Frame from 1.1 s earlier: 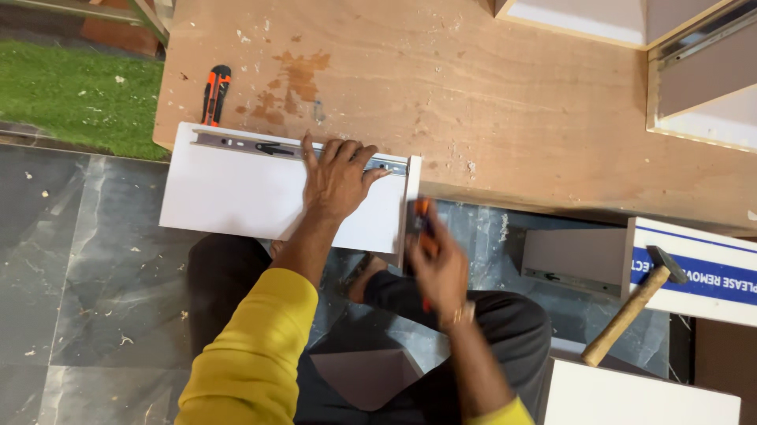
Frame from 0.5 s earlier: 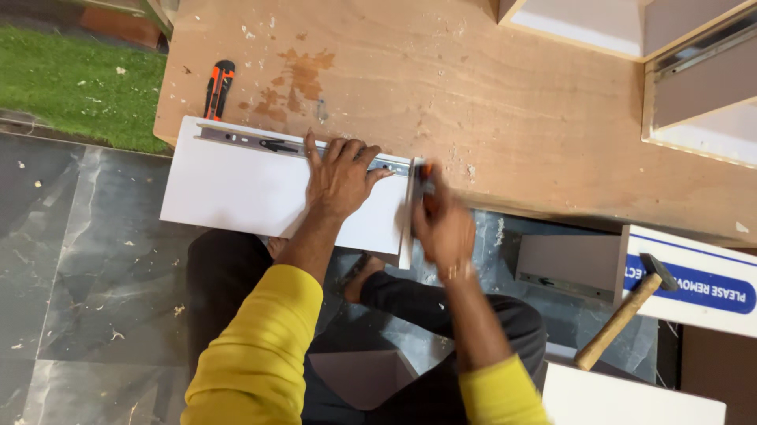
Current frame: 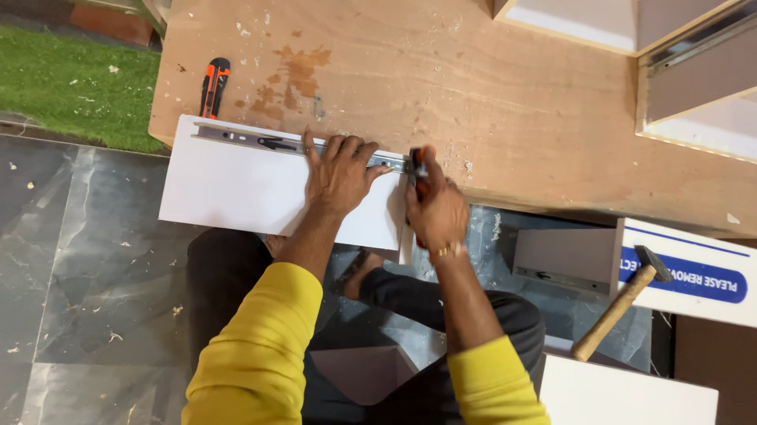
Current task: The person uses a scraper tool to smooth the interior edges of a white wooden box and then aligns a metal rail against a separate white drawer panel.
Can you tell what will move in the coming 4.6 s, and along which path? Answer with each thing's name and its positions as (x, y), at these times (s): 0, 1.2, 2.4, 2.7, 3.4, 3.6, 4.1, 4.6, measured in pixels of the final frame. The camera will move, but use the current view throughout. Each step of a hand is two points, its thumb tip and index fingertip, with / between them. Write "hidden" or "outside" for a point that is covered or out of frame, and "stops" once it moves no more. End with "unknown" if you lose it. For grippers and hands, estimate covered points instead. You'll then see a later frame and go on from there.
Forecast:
orange and black hand plane scraper: (420, 189) (419, 213) (410, 294) (420, 171) (418, 202) (410, 294) (419, 219) (424, 171)
right hand: (410, 195)/(431, 152) (408, 213)/(429, 172) (399, 284)/(421, 242) (409, 177)/(431, 138) (408, 206)/(428, 164) (398, 289)/(420, 247) (409, 225)/(429, 183) (414, 174)/(436, 137)

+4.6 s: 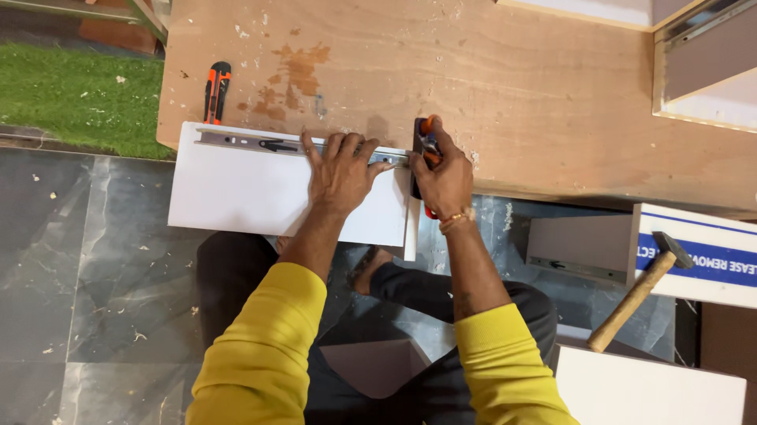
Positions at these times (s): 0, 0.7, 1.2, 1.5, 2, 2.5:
orange and black hand plane scraper: (426, 158) (431, 158) (432, 211) (427, 210) (430, 154) (428, 218)
right hand: (415, 162)/(437, 123) (422, 164)/(443, 128) (423, 210)/(442, 178) (418, 211)/(439, 172) (418, 155)/(440, 116) (414, 241)/(433, 198)

